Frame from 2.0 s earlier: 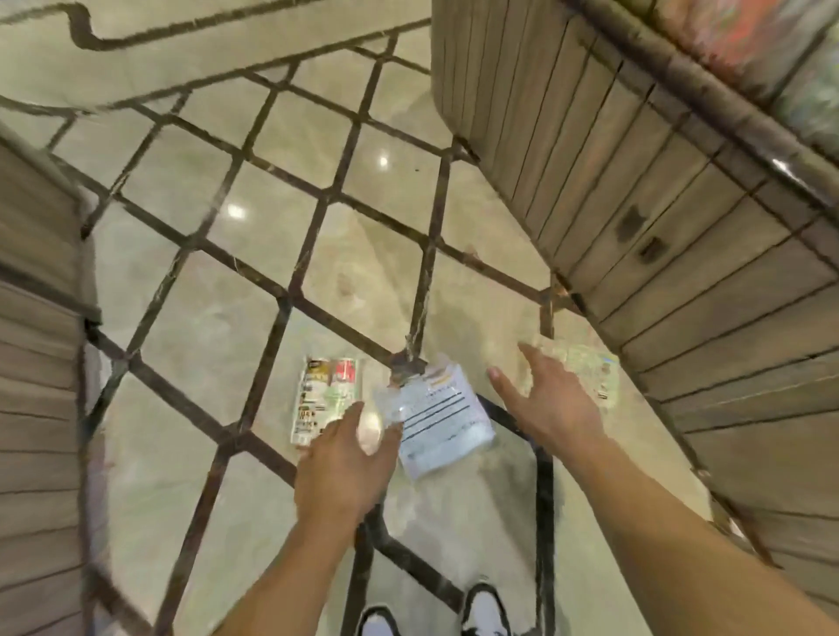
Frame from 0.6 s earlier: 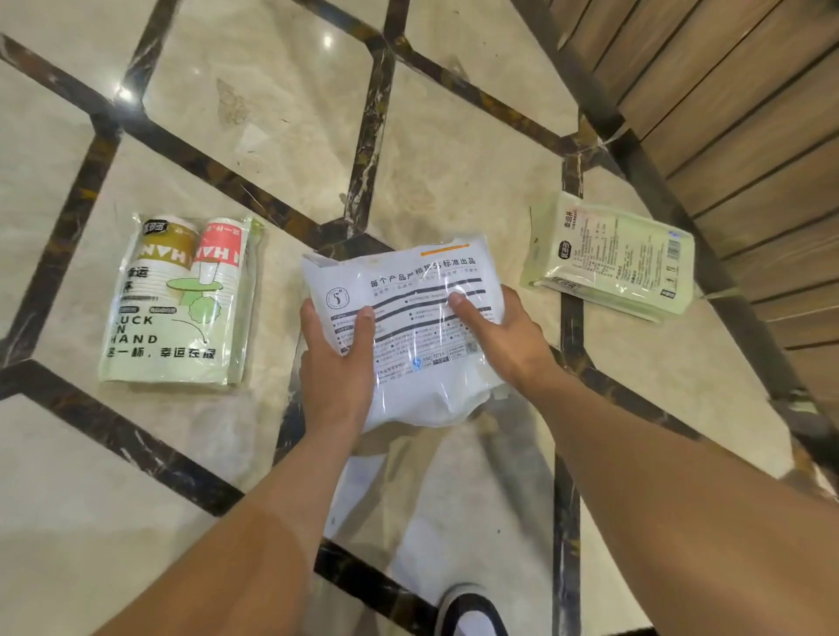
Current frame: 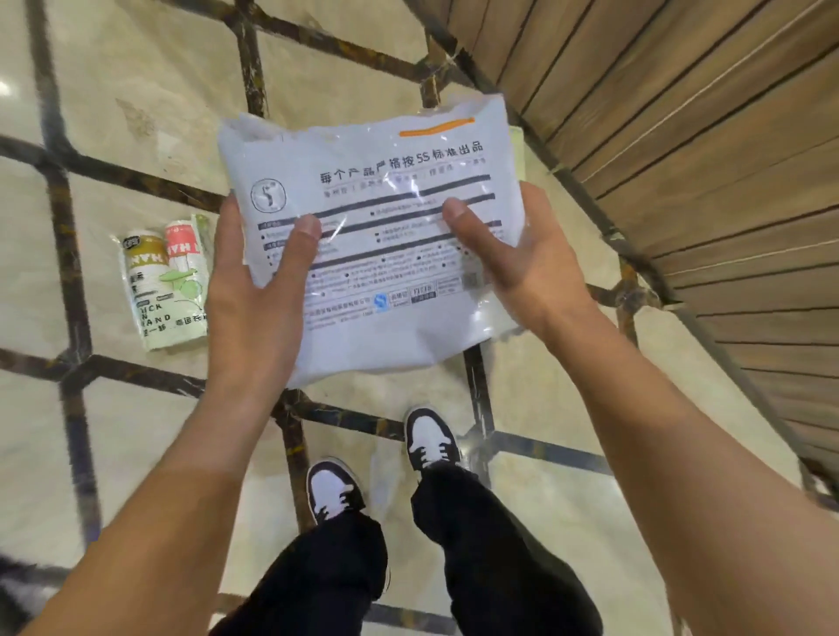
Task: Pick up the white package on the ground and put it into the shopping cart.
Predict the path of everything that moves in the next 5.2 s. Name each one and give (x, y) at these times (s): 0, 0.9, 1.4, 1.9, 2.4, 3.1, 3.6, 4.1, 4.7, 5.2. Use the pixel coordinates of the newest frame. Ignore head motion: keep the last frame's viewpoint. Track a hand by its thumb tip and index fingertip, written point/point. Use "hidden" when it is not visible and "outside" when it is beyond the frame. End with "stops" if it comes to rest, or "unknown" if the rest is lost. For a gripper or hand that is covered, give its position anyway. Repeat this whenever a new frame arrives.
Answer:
white plastic package: (378, 243) hidden hidden hidden hidden hidden hidden outside outside outside

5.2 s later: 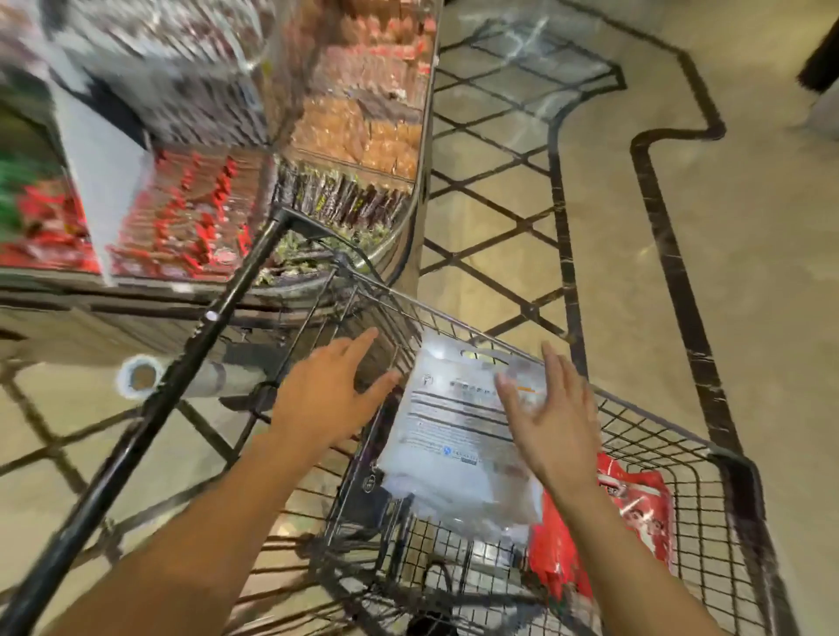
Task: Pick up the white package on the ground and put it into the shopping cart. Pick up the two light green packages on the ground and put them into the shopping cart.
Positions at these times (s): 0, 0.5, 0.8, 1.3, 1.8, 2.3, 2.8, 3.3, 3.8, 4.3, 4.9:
left hand: (401, 366)/(375, 323) outside unknown
right hand: (505, 374)/(546, 341) outside unknown

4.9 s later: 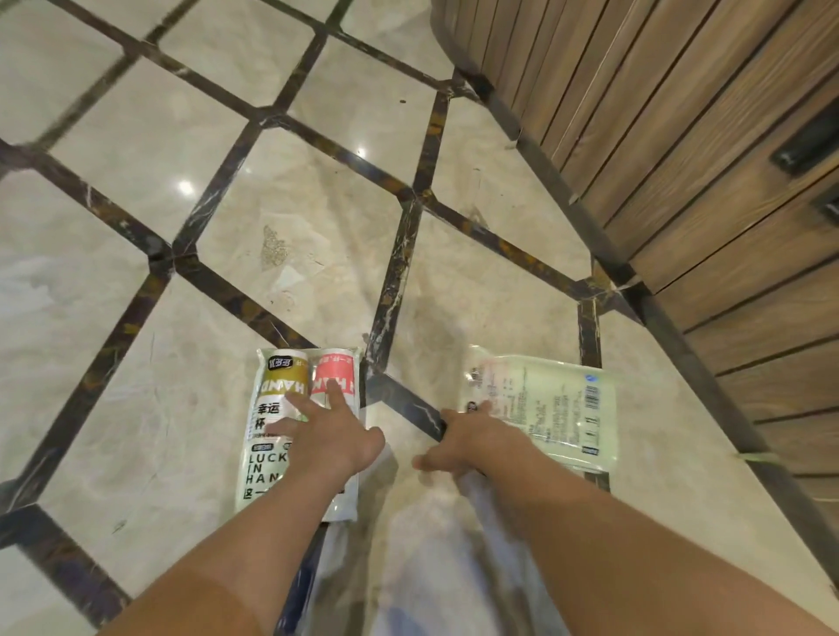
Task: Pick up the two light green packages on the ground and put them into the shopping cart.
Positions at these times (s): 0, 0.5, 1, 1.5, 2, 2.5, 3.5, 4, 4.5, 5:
light green package of paper cups: (302, 433) (309, 436) (316, 439) (317, 418) hidden hidden hidden hidden hidden hidden
light green package of paper cups: (541, 410) (440, 430) (427, 426) (432, 408) hidden hidden hidden hidden hidden hidden
left hand: (374, 423)/(325, 374) (321, 402)/(265, 361) (324, 418)/(268, 433) (329, 392)/(268, 398) unknown
right hand: (417, 464)/(441, 414) (459, 415)/(470, 398) (407, 406)/(438, 402) (413, 380)/(450, 374) unknown

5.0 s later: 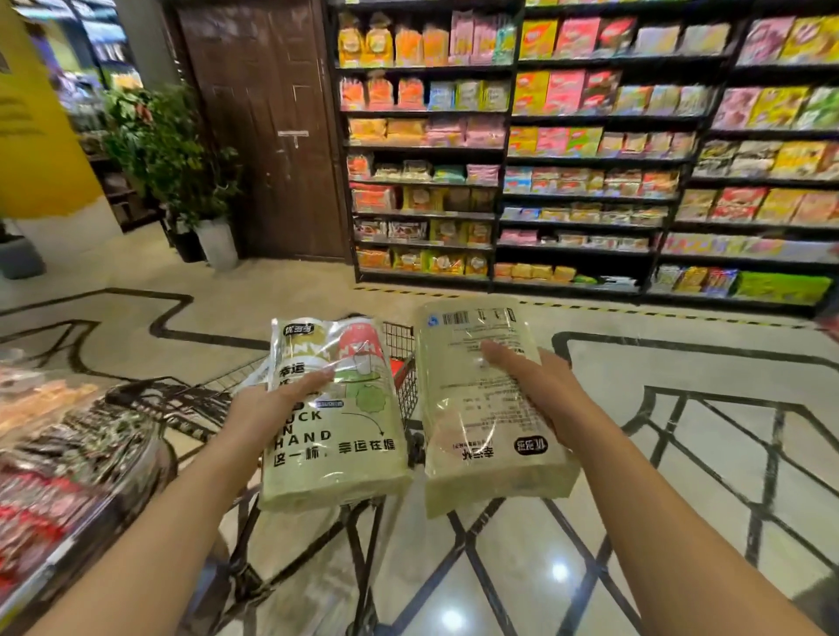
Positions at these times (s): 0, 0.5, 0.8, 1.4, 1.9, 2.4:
light green package of paper cups: (333, 412) (355, 320) (343, 309) (340, 322) (343, 346) (351, 349)
light green package of paper cups: (488, 403) (447, 301) (413, 285) (378, 300) (368, 331) (364, 342)
left hand: (332, 365)/(304, 392) (354, 293)/(340, 316) (337, 293)/(329, 306) (336, 309)/(328, 323) (347, 336)/(326, 353) (339, 335)/(320, 346)
right hand: (483, 344)/(485, 351) (438, 269)/(442, 276) (401, 262)/(406, 268) (363, 286)/(368, 293) (353, 325)/(362, 319) (354, 327)/(354, 321)

